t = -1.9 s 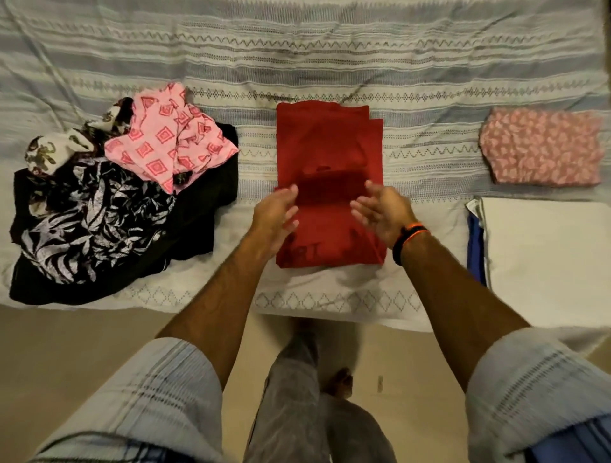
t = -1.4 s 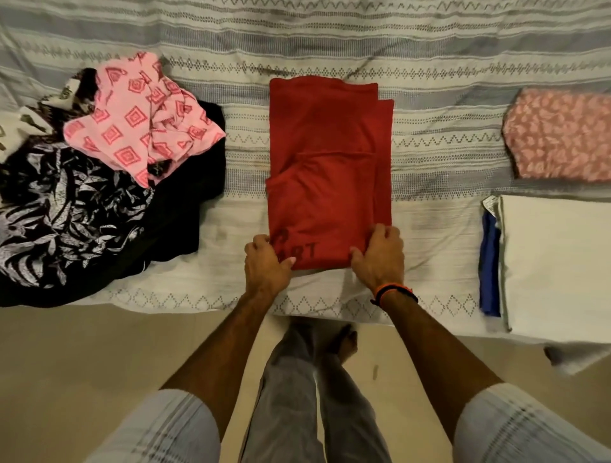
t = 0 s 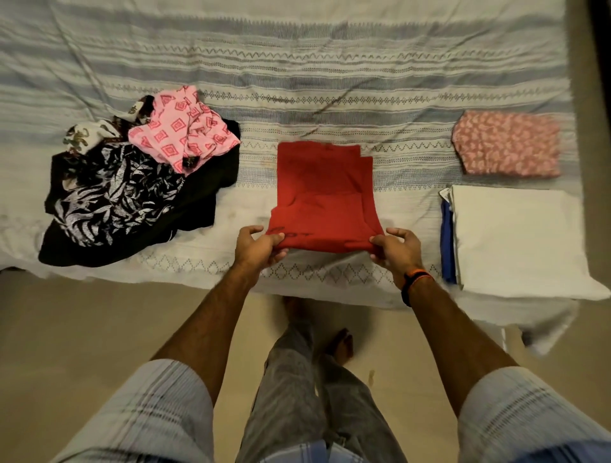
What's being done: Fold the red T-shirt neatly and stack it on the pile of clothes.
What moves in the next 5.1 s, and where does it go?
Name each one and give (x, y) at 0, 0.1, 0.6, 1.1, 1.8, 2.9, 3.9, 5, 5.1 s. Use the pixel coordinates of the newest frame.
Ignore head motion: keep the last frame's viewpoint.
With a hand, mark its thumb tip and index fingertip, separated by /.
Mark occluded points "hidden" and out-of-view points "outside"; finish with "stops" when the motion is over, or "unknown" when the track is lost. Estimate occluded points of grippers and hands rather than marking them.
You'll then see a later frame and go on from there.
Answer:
red T-shirt: (325, 199) (326, 207) (326, 186) (324, 176) (326, 189) (326, 187) (508, 223) (543, 231) (543, 231)
left hand: (281, 236)/(265, 228) (281, 240)/(267, 230) (282, 176)/(286, 177) (317, 196)/(302, 166) (329, 212)/(308, 170) (307, 182)/(293, 182) (487, 209)/(456, 204) (535, 233)/(490, 216) (536, 228)/(492, 212)
right hand: (373, 238)/(386, 231) (376, 242)/(389, 235) (378, 180)/(381, 180) (341, 188)/(351, 174) (320, 203)/(337, 172) (340, 176)/(354, 180) (544, 212)/(548, 210) (579, 238)/(584, 218) (577, 234)/(582, 216)

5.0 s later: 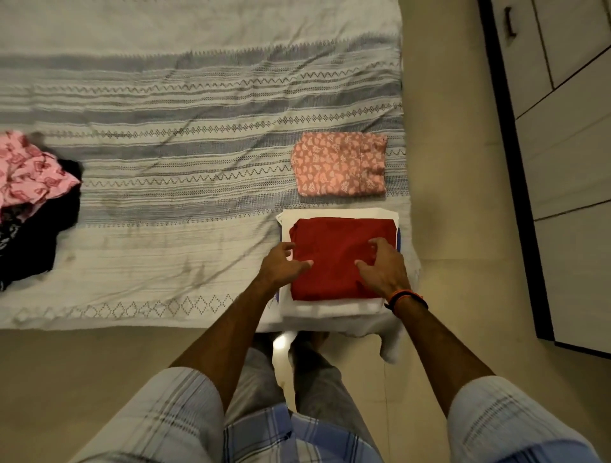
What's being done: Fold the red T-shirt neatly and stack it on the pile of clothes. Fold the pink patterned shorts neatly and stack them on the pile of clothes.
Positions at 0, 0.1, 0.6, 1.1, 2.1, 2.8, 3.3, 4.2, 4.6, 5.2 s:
pink diamond-patterned shorts: (31, 174) (31, 174) (31, 174) (31, 174) (26, 176) outside outside outside outside outside
left hand: (314, 262)/(292, 244) (305, 259)/(284, 242) (119, 282)/(105, 268) outside outside outside outside outside outside outside
right hand: (356, 262)/(369, 241) (345, 261)/(358, 241) (172, 268)/(188, 241) outside outside outside outside outside outside outside

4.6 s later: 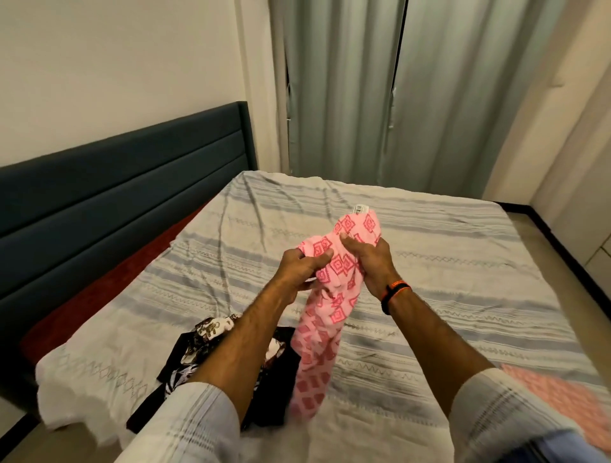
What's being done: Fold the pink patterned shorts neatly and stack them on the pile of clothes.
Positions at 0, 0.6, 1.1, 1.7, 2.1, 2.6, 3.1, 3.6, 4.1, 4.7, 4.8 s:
pink diamond-patterned shorts: (331, 291) (422, 287) (415, 282) (400, 276) (397, 266) (390, 268) (400, 281) (399, 287) (397, 272) (400, 277) (401, 268)
left hand: (333, 255)/(328, 255) (424, 228)/(411, 218) (430, 203)/(426, 202) (372, 210)/(360, 216) (369, 186)/(363, 195) (366, 197)/(357, 203) (405, 215)/(403, 218) (402, 245)/(407, 226) (398, 209)/(366, 201) (403, 191)/(390, 193) (402, 185)/(390, 185)
right hand: (340, 241)/(341, 234) (426, 230)/(422, 209) (447, 213)/(459, 197) (437, 197)/(450, 199) (448, 203)/(454, 204) (437, 200)/(446, 207) (410, 204)/(414, 212) (403, 225)/(391, 217) (419, 204)/(416, 199) (450, 188)/(448, 195) (455, 185)/(451, 189)

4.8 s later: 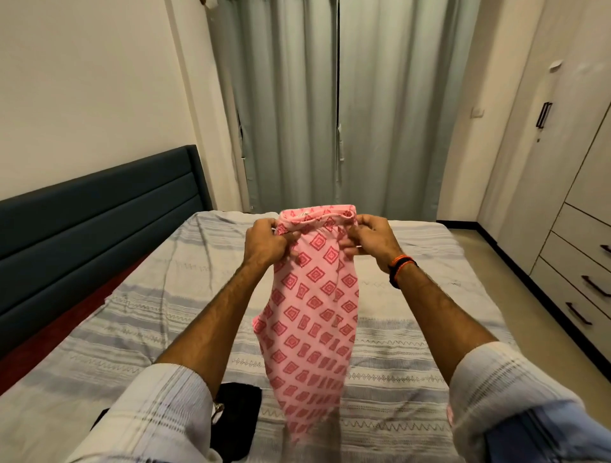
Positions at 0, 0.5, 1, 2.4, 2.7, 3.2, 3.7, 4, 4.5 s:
pink diamond-patterned shorts: (309, 315) (316, 305) (327, 323) (318, 393) (326, 436) outside outside outside (332, 435)
left hand: (297, 229)/(289, 229) (300, 237)/(293, 239) (310, 232)/(302, 240) (298, 432)/(296, 429) outside outside outside outside outside/(309, 439)
right hand: (347, 225)/(343, 229) (357, 235)/(351, 241) (366, 233)/(360, 237) (358, 422)/(361, 437) outside outside outside outside (367, 459)/(372, 444)

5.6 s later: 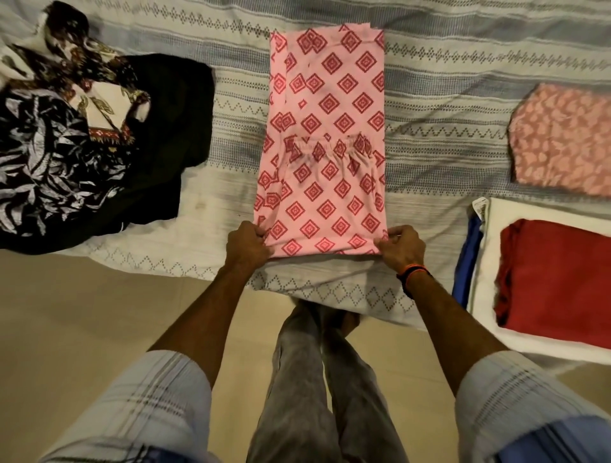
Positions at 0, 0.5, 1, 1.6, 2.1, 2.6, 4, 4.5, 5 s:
pink diamond-patterned shorts: (325, 148) (322, 146) (324, 145) (346, 251) (341, 208) (328, 170) (325, 157) (325, 163) (350, 159)
left hand: (275, 248)/(259, 234) (293, 265)/(304, 224) (279, 252)/(295, 220) (289, 325)/(296, 296) (284, 231)/(283, 211) (279, 152)/(274, 133) (326, 179)/(301, 141) (302, 174)/(268, 172) (324, 163)/(308, 145)
right hand: (378, 240)/(390, 235) (350, 261)/(347, 229) (366, 245)/(360, 222) (420, 318)/(396, 296) (422, 227)/(405, 206) (399, 130)/(386, 122) (337, 175)/(349, 143) (360, 158)/(387, 151) (383, 148)/(396, 135)

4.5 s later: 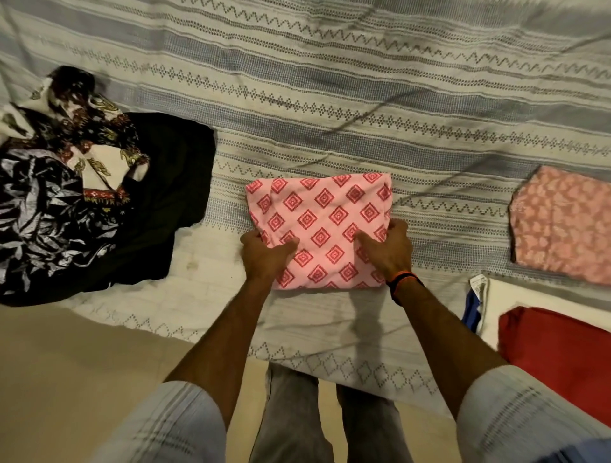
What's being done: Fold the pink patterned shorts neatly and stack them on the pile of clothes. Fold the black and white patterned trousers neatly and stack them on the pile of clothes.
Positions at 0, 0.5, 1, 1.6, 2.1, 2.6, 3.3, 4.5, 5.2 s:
pink diamond-patterned shorts: (322, 230) (346, 235) (491, 245) outside (579, 235) (579, 235) (579, 235) hidden hidden
black and white leaf-patterned trousers: (50, 224) (50, 224) (50, 224) (50, 224) (50, 224) (50, 224) (50, 224) (50, 224) (4, 213)
left hand: (298, 242)/(263, 234) (320, 242)/(305, 220) (480, 253)/(451, 221) outside/(580, 214) (581, 289)/(563, 247) outside/(608, 253) (251, 397)/(202, 335) (20, 236)/(6, 224) outside
right hand: (357, 232)/(385, 223) (381, 232)/(394, 218) (563, 253)/(579, 237) outside (606, 289)/outside outside (303, 376)/(313, 322) (41, 218)/(55, 194) outside

